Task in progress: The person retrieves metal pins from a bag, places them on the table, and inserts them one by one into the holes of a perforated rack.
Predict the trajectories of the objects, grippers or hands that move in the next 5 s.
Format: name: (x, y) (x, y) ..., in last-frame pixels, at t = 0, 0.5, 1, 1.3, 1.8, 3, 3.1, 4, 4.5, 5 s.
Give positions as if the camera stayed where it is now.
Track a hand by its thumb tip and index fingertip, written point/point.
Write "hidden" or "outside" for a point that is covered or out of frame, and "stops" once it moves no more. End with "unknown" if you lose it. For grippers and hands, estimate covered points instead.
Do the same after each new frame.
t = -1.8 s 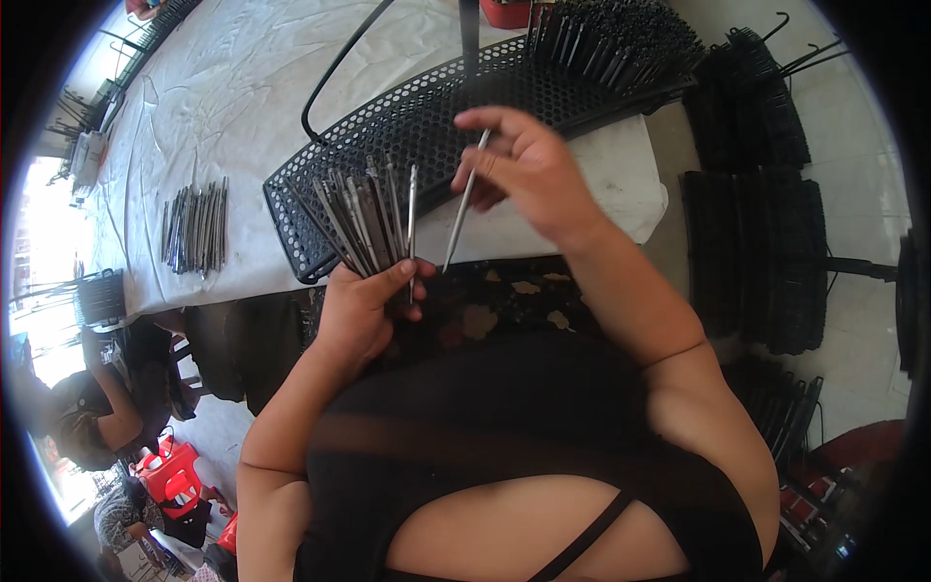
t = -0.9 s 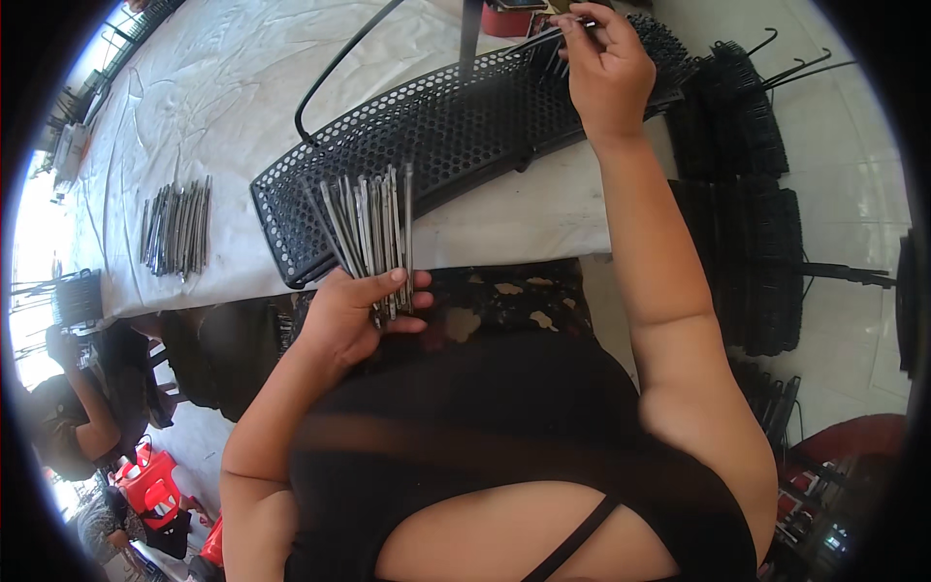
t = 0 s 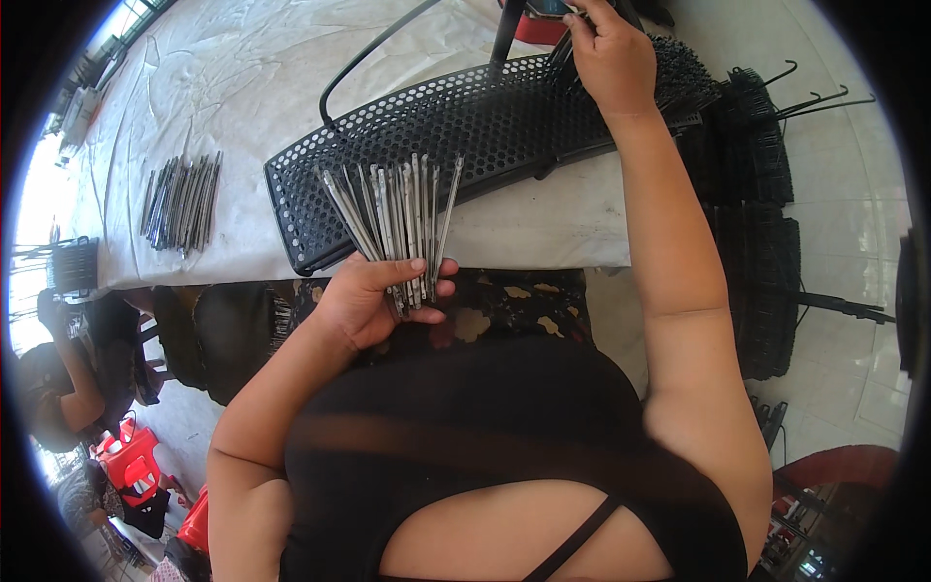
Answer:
thin metal pin: (447, 223) (450, 223) (455, 228) (557, 54) (539, 14) (545, 18) (546, 19) hidden hidden hidden
right hand: (575, 12)/outside (562, 27)/(558, 9) (457, 180)/(448, 155) (593, 38)/(600, 30) (562, 21)/(572, 14) (569, 16)/(576, 5) (569, 16)/(576, 5) (561, 15)/outside (554, 15)/(557, 2) (469, 156)/(457, 119)

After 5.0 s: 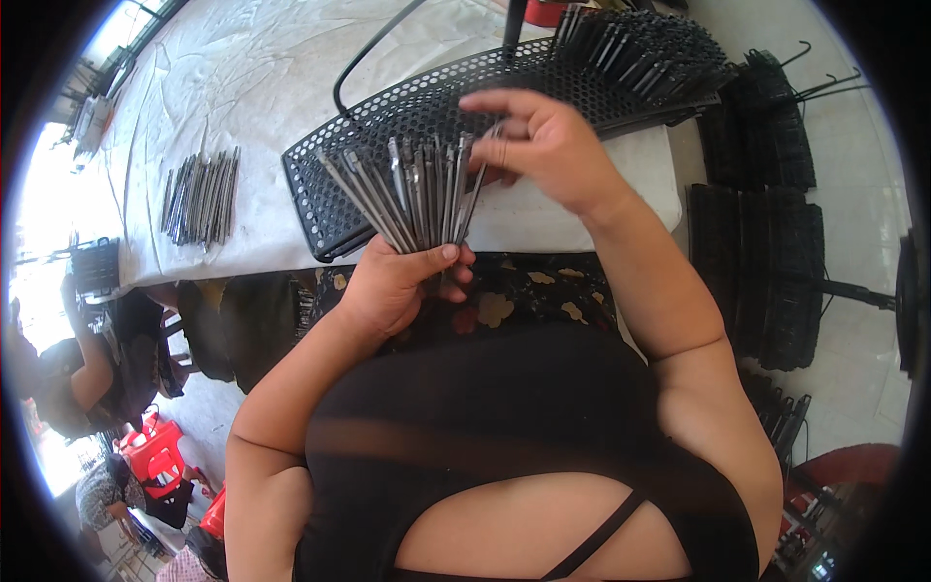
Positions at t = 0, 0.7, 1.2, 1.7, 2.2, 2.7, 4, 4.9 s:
bundle of metal pins: (416, 207) (411, 209) (414, 207) (419, 211) (419, 215) (413, 217) (397, 214) (397, 216)
small bunch of metal pins: hidden hidden hidden hidden (467, 224) (469, 223) (627, 61) (600, 41)
left hand: (454, 248)/(460, 235) (442, 241)/(451, 234) (452, 244)/(457, 236) (450, 238)/(457, 229) (466, 258)/(465, 244) (461, 254)/(460, 240) (435, 246)/(439, 246) (433, 250)/(437, 247)
right hand: (483, 136)/(470, 102) (584, 5)/outside (467, 181)/(463, 175) (492, 186)/(493, 169) (468, 189)/(463, 167) (469, 188)/(460, 171) (642, 48)/(647, 36) (611, 24)/(622, 0)

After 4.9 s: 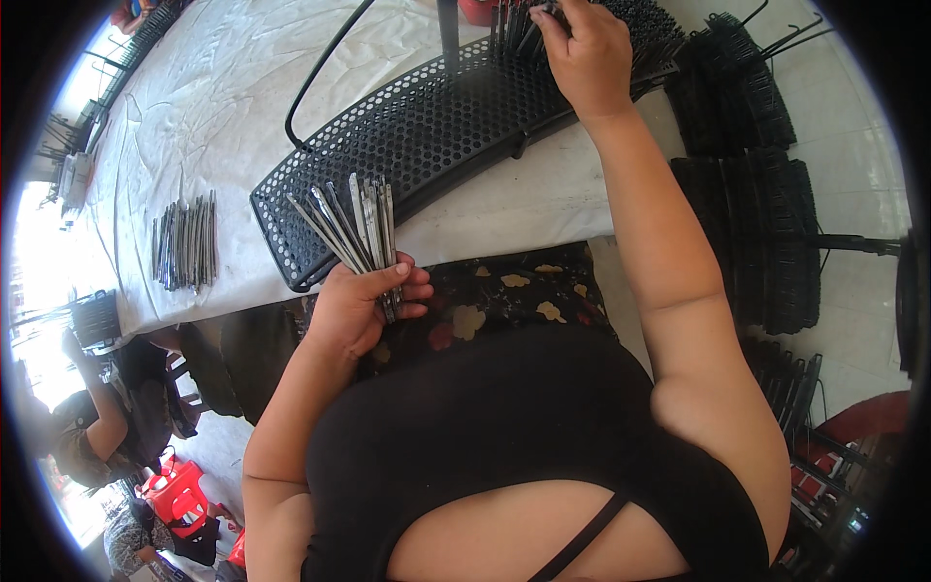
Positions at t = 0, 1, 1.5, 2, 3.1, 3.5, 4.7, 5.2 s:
bundle of metal pins: (364, 237) (402, 284) (375, 232) (384, 240) (386, 244) (384, 245) hidden (391, 237)
small bunch of metal pins: hidden hidden hidden (419, 229) (434, 231) (435, 232) (594, 48) (531, 39)
left hand: (403, 265)/(407, 261) (449, 311)/(458, 283) (410, 259)/(419, 241) (403, 271)/(433, 234) unknown
right hand: (544, 10)/outside (366, 267)/(375, 263) (417, 210)/(403, 218) (408, 231)/(401, 223) (427, 205)/(416, 163) (424, 207)/(422, 176) (613, 18)/(625, 7) (548, 21)/(552, 9)

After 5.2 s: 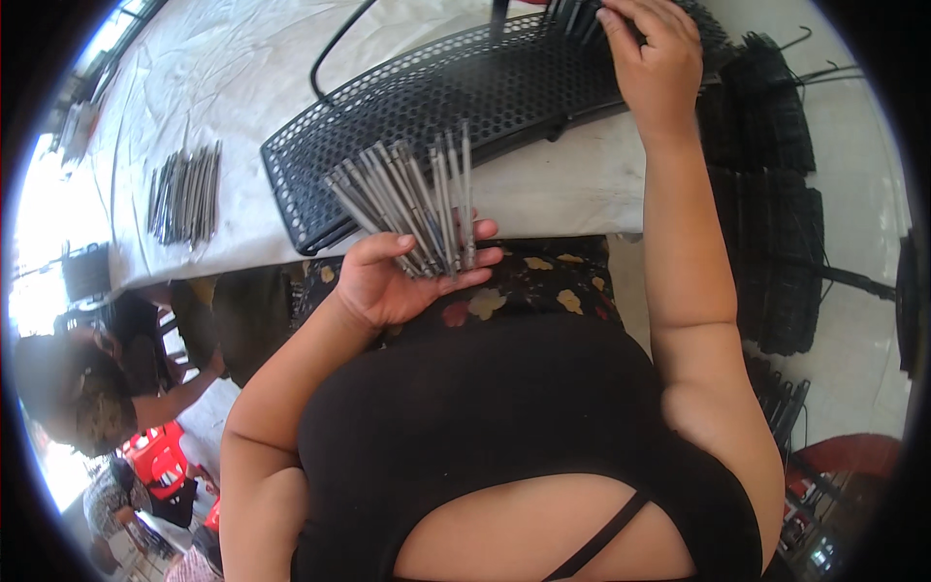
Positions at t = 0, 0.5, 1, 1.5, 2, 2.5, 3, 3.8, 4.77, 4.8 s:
bundle of metal pins: (410, 208) (402, 212) (400, 210) (398, 208) (391, 201) (388, 199) (383, 201) (388, 200) (388, 209) (387, 209)
thin metal pin: hidden (449, 221) (448, 239) (449, 247) (443, 246) (441, 250) (430, 260) (663, 43) hidden hidden
left hand: (407, 238)/(478, 214) (411, 234)/(479, 212) (409, 228)/(476, 209) (404, 225)/(471, 207) (411, 229)/(466, 199) (422, 231)/(456, 189) (406, 216)/(454, 191) (389, 235)/(450, 196) (398, 221)/(462, 200) (398, 220)/(462, 199)
right hand: (607, 8)/outside (445, 167)/(440, 136) (450, 181)/(444, 146) (448, 207)/(448, 177) (463, 198)/(459, 160) (456, 198)/(451, 159) (436, 237)/(425, 201) (678, 20)/(688, 3) (396, 146)/(391, 128) (396, 147)/(392, 130)

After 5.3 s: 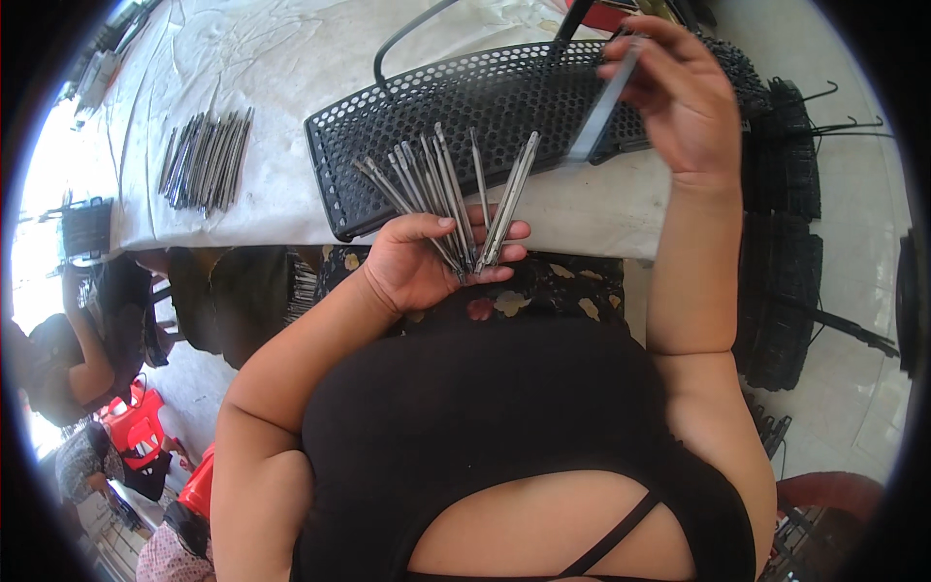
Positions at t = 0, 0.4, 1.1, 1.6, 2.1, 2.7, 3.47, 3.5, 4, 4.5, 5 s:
small bunch of metal pins: (604, 105) (716, 109) (690, 96) hidden hidden hidden hidden hidden hidden hidden hidden
small bunch of metal pins: hidden hidden hidden (449, 189) (475, 141) (643, 39) hidden hidden hidden hidden hidden
small bunch of metal pins: hidden hidden hidden hidden hidden hidden hidden hidden (426, 192) (512, 84) (636, 38)
left hand: (450, 218)/(509, 212) (437, 219)/(496, 209) (432, 222)/(488, 209) (448, 217)/(504, 205) (450, 218)/(511, 214) unknown
right hand: (654, 45)/(633, 28) (766, 114)/(771, 109) (709, 85)/(717, 77) (525, 110)/(521, 87) (480, 86)/(477, 82) (675, 27)/(686, 22) (627, 15)/outside (631, 16)/outside (426, 163)/(393, 115) outside (673, 16)/(678, 4)

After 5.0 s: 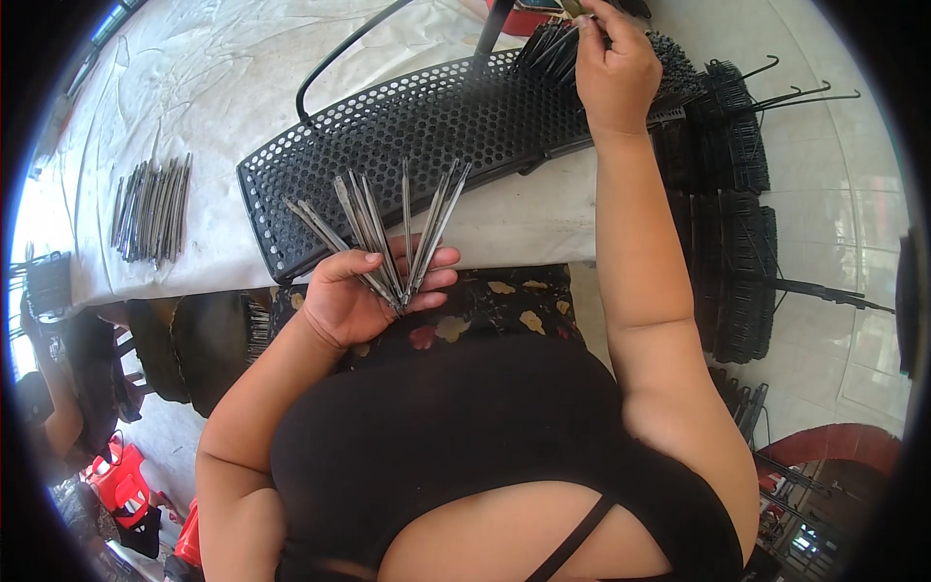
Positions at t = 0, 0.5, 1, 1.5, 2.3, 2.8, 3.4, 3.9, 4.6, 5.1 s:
small bunch of metal pins: hidden (342, 236) (342, 219) (558, 67) (585, 52) (571, 63) hidden hidden hidden hidden
left hand: (376, 254)/(437, 243) (382, 248)/(442, 233) (385, 244)/(446, 235) (388, 250)/(446, 237) (396, 260)/(413, 241) (387, 252)/(411, 239) (369, 256)/(428, 229) (387, 247)/(422, 230) (382, 244)/(428, 237) (383, 246)/(430, 234)
right hand: (589, 14)/(595, 1) (335, 175)/(340, 156) (320, 176)/(327, 171) (606, 29)/(608, 18) (615, 41)/(629, 32) (594, 46)/(605, 38) (580, 30)/(581, 16) (433, 142)/(428, 126) (381, 174)/(377, 160) (390, 206)/(395, 191)

